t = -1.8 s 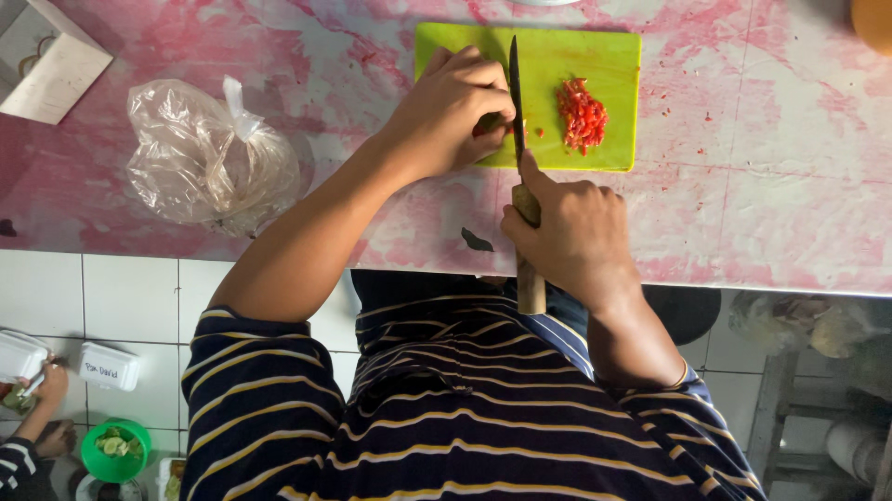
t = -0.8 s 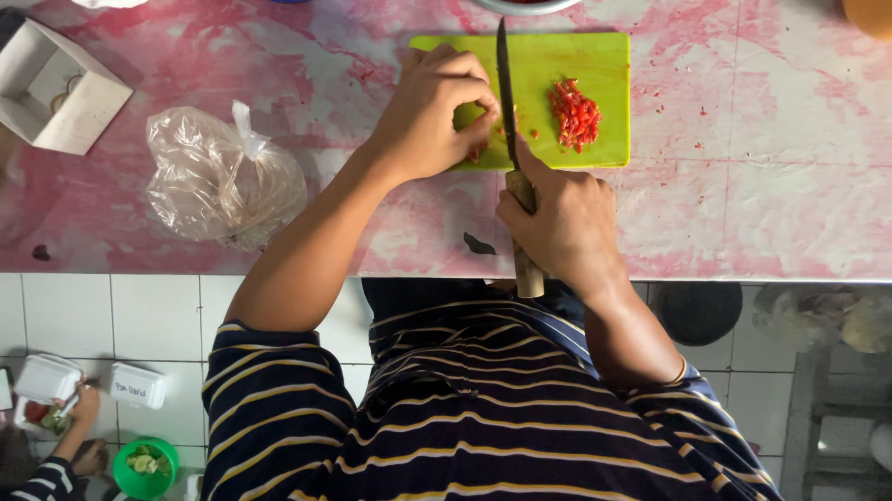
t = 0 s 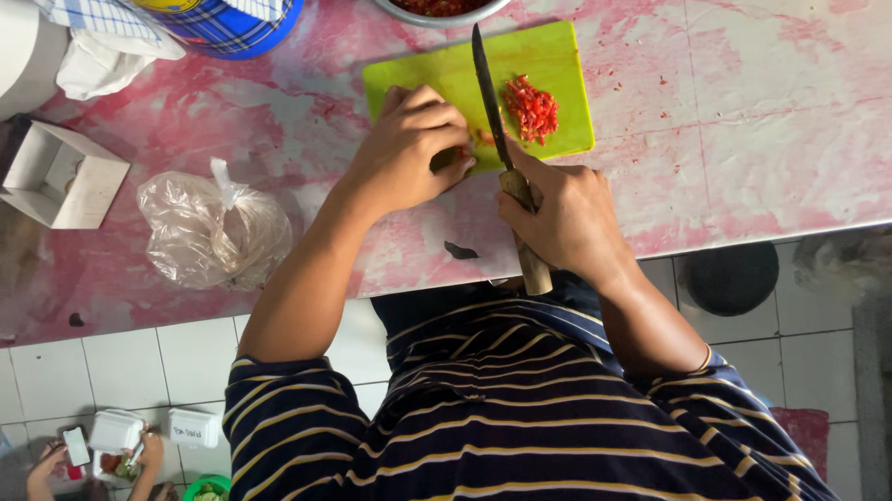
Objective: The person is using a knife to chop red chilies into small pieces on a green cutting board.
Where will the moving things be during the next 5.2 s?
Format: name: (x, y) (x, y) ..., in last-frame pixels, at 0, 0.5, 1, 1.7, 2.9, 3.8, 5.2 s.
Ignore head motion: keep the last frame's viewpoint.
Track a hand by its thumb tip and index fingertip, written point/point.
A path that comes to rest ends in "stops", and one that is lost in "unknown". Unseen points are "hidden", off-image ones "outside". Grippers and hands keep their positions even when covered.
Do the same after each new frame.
wooden-handled knife: (507, 160) (521, 162) (488, 179) (541, 147) (533, 183) (496, 179) (482, 173)
left hand: (471, 163)/(464, 149) (478, 154)/(480, 134) (450, 123)/(445, 117) (530, 193)/(555, 154) (474, 112)/(459, 38) (451, 130)/(449, 127) (449, 133)/(449, 129)
right hand: (504, 202)/(507, 137) (516, 203)/(525, 141) (490, 220)/(491, 160) (553, 192)/(595, 95) (533, 228)/(541, 163) (497, 217)/(495, 162) (478, 212)/(478, 157)

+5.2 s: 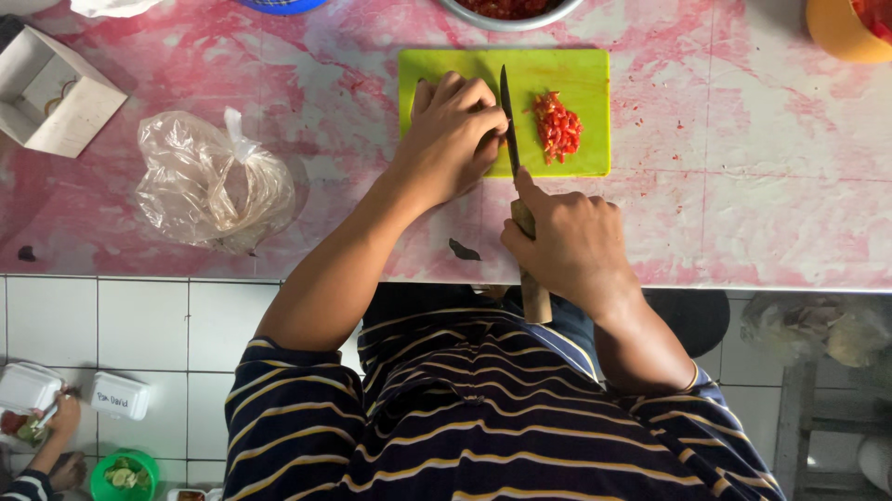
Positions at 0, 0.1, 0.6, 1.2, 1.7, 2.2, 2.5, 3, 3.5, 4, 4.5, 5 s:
wooden-handled knife: (520, 189) (515, 178) (522, 178) (510, 179) (519, 183) (561, 179) (565, 180) (555, 186) (557, 205) (575, 194) (576, 193) (542, 176)
left hand: (492, 142)/(494, 139) (492, 144)/(497, 138) (495, 143)/(497, 138) (494, 140)/(496, 140) (463, 137)/(474, 117) (465, 145)/(477, 123) (467, 146)/(477, 130) (472, 147)/(478, 133) (542, 192)/(565, 121) (555, 204)/(588, 137) (546, 166)/(555, 98) (438, 80)/(555, 98)
right hand: (510, 227)/(518, 172) (503, 215)/(515, 159) (511, 216)/(521, 160) (501, 216)/(510, 162) (513, 220)/(524, 164) (555, 218)/(566, 165) (560, 216)/(571, 164) (551, 222)/(560, 171) (558, 238)/(565, 187) (568, 228)/(582, 178) (566, 230)/(591, 180) (524, 229)/(555, 171)

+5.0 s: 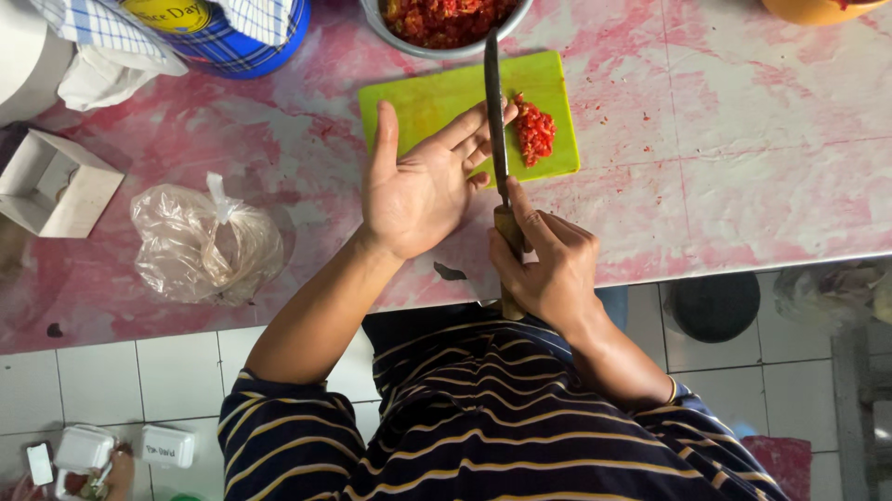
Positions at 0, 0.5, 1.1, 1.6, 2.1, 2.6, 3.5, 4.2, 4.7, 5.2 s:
wooden-handled knife: (502, 181) (515, 191) (514, 192) (516, 193) (514, 196) (516, 184) (512, 197) (501, 199) (459, 207) (456, 207)
left hand: (380, 108)/(500, 105) (425, 120)/(444, 70) (433, 153)/(448, 121) (482, 182)/(495, 142) (451, 152)/(459, 136) (452, 156)/(464, 102) (444, 143)/(454, 116) (422, 157)/(426, 147) (431, 155)/(424, 153) (429, 149)/(430, 153)
right hand: (495, 235)/(512, 175) (509, 231)/(519, 174) (509, 229)/(517, 175) (515, 228)/(524, 174) (514, 229)/(519, 179) (517, 230)/(525, 175) (516, 239)/(516, 184) (506, 238)/(506, 185) (463, 244)/(463, 189) (452, 246)/(457, 196)

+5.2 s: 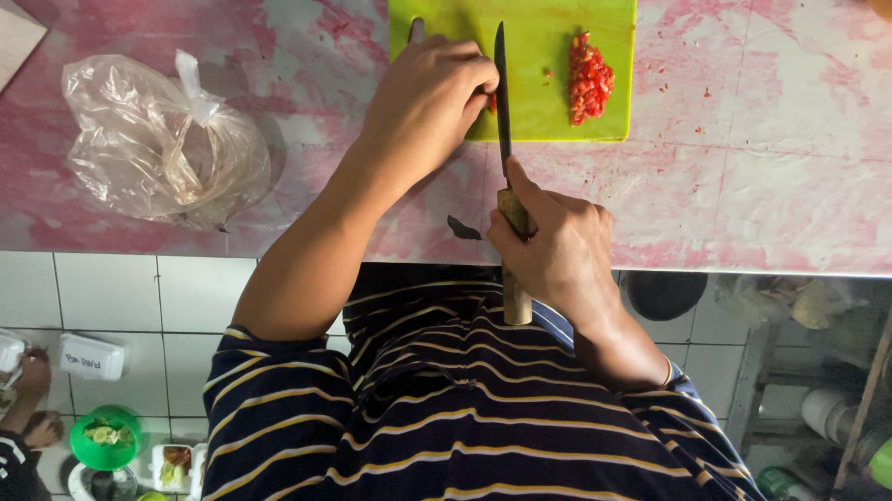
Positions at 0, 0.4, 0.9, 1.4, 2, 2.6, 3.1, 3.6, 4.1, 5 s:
wooden-handled knife: (507, 173) (501, 155) (515, 158) (505, 157) (519, 162) (507, 161) (503, 158) (505, 169) (538, 186) (525, 183)
red chili piece: (492, 102) (493, 101) (493, 99) (511, 100) stops
small orange chili piece: hidden hidden hidden hidden hidden hidden hidden hidden (511, 79) (462, 44)
left hand: (482, 96)/(483, 100) (482, 99)/(483, 100) (481, 99)/(481, 98) (486, 101)/(486, 94) (483, 96)/(478, 97) (483, 99)/(481, 90) (483, 98)/(482, 95) (479, 93)/(475, 92) (477, 94)/(490, 66) (460, 57)/(450, 48)
right hand: (494, 217)/(510, 160) (487, 201)/(501, 136) (500, 207)/(521, 136) (492, 205)/(505, 137) (505, 204)/(522, 135) (497, 206)/(510, 137) (491, 206)/(505, 133) (495, 213)/(509, 145) (531, 233)/(545, 160) (509, 222)/(528, 156)

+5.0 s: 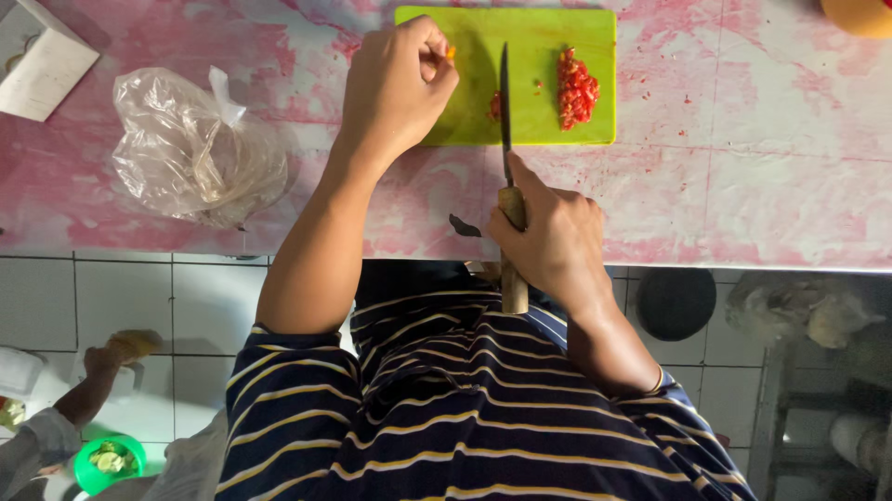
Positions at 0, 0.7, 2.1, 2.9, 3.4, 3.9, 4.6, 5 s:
wooden-handled knife: (509, 175) (492, 148) (538, 169) (534, 165) (533, 156) (535, 171) (530, 171) (528, 175)
small orange chili piece: (450, 53) (485, 121) hidden hidden hidden hidden (511, 113) (514, 119)
left hand: (449, 64)/(440, 56) (460, 122)/(478, 106) (506, 120)/(509, 119) (502, 122)/(512, 116) (501, 129)/(508, 118) (502, 125)/(503, 114) stops
right hand: (496, 212)/(511, 151) (500, 202)/(486, 141) (530, 212)/(543, 156) (523, 203)/(529, 149) (520, 200)/(531, 140) (520, 215)/(533, 158) (515, 212)/(528, 155) (514, 220)/(530, 160)

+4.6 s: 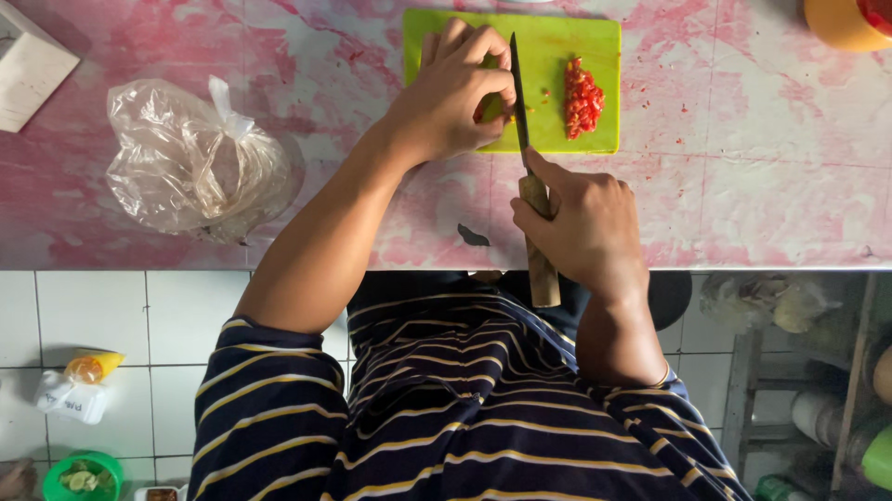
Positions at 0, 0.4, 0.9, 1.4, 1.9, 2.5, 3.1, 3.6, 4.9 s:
wooden-handled knife: (528, 167) (527, 171) (525, 168) (537, 162) (532, 173) (522, 166) (522, 170) (543, 159) (554, 164)
left hand: (499, 121)/(497, 110) (503, 120)/(495, 108) (499, 123)/(494, 111) (506, 114)/(498, 108) (497, 116)/(495, 111) (499, 120)/(491, 114) (496, 120)/(484, 117) (496, 122)/(489, 118) (478, 105)/(477, 103)
right hand: (514, 208)/(526, 151) (513, 215)/(528, 156) (513, 210)/(526, 154) (527, 203)/(534, 146) (518, 212)/(530, 152) (506, 209)/(521, 149) (508, 210)/(518, 150) (531, 192)/(543, 133) (552, 228)/(560, 174)

